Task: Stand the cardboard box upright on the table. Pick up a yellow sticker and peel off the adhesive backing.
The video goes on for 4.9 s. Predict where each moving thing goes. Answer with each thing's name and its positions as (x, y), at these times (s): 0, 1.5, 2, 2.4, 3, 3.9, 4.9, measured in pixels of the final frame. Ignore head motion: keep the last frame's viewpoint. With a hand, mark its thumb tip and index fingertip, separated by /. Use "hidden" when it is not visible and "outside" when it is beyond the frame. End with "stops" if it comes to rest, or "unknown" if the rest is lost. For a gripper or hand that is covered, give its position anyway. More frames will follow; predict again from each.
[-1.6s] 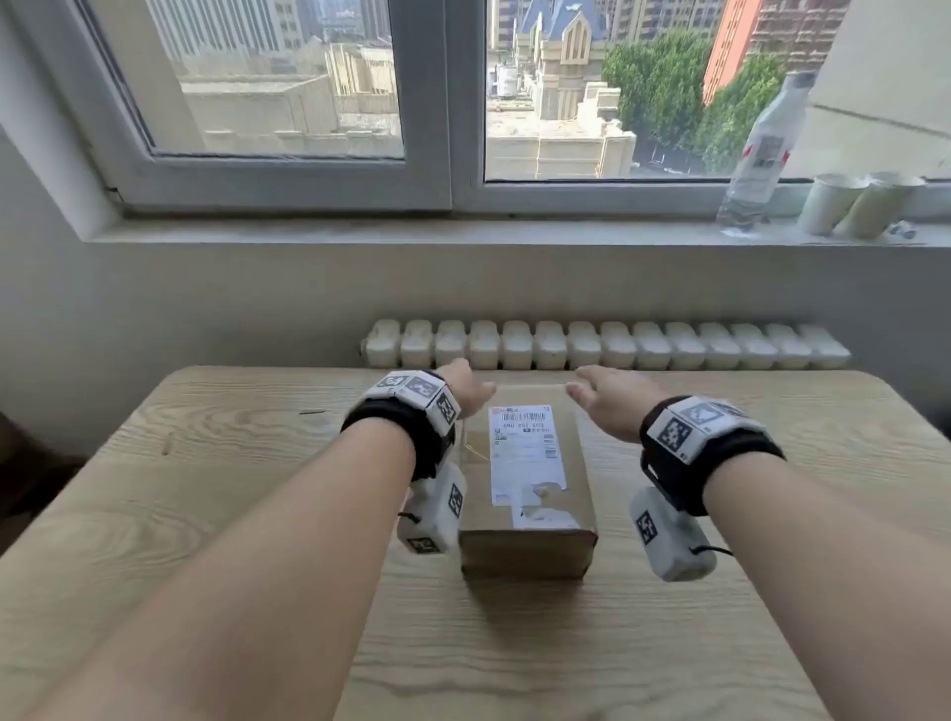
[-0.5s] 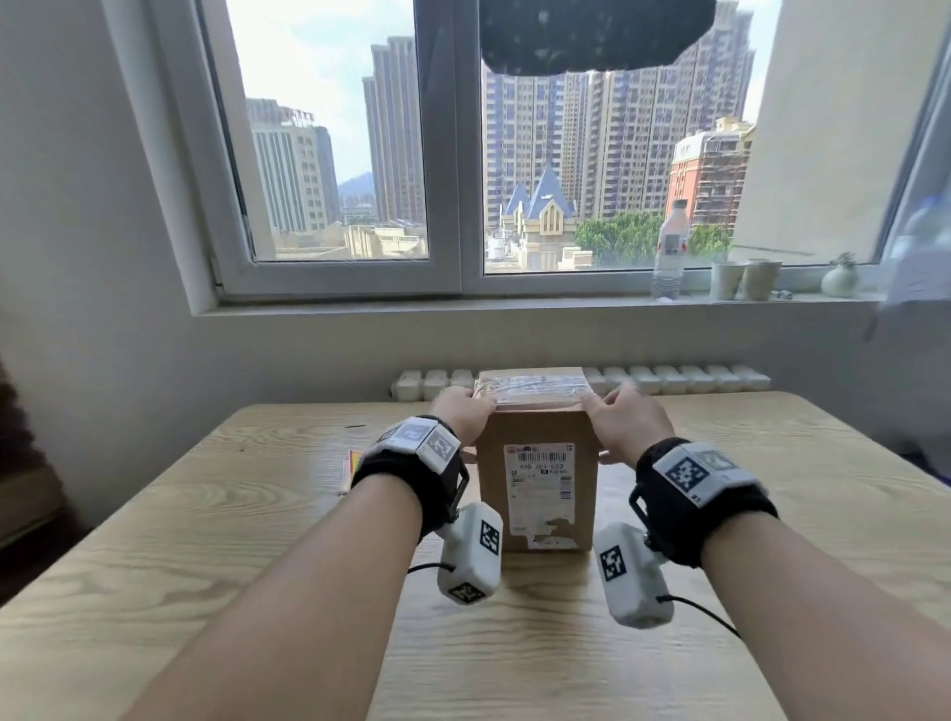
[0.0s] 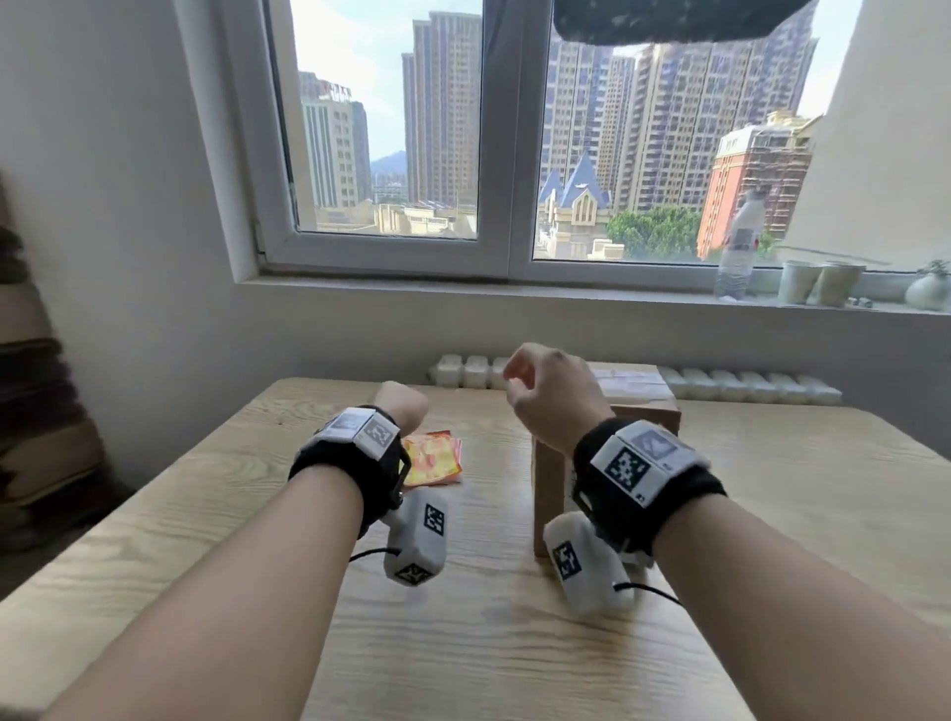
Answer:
brown cardboard box with shipping label: (602, 464) (608, 484) (633, 488) stops
yellow and red fragile sticker: (429, 456) (459, 396) (524, 340) (559, 356) (567, 379) (556, 433) (491, 450)
white sticker backing paper: hidden hidden hidden hidden hidden (524, 419) (434, 569)
left hand: (424, 411)/(426, 413) (431, 404)/(427, 405) (472, 379)/(481, 383) (500, 395)/(509, 404) (506, 396)/(518, 402) (500, 387)/(506, 387) (430, 436)/(431, 455)
right hand: (514, 373)/(502, 375) (547, 403)/(546, 409) (556, 364)/(574, 305) (578, 378)/(595, 331) (584, 376)/(611, 328) (537, 387)/(535, 399) (517, 386)/(505, 392)

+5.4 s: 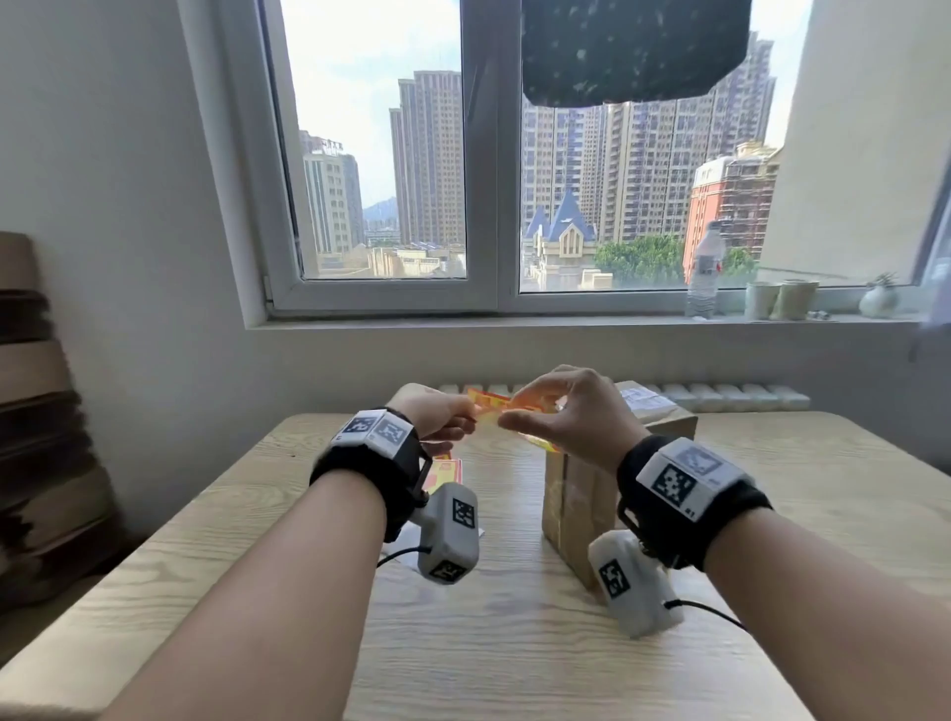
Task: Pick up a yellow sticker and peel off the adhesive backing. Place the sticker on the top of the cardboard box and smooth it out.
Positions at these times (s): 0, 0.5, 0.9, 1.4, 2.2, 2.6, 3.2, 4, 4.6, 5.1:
brown cardboard box with shipping label: (609, 485) (600, 482) (596, 489) (596, 489) (596, 489) (596, 489) (596, 489) (596, 489) (595, 484) (581, 420)
yellow and red fragile sticker: (498, 406) (521, 386) (524, 327) (592, 372) (598, 394) (599, 379) (595, 397) (583, 406) (593, 407) (580, 359)
left hand: (478, 409)/(477, 418) (497, 391)/(485, 375) (485, 334)/(487, 323) (564, 375)/(563, 364) (585, 391)/(568, 380) (577, 384)/(571, 366) (579, 400)/(566, 385) (576, 398)/(562, 385) (556, 389)/(550, 414) (546, 360)/(543, 372)
right hand: (496, 419)/(510, 412) (605, 410)/(617, 400) (607, 379)/(609, 367) (629, 380)/(634, 376) (644, 401)/(630, 401) (632, 401)/(622, 403) (634, 401)/(622, 404) (594, 400)/(597, 383) (634, 381)/(633, 404) (624, 349)/(610, 377)

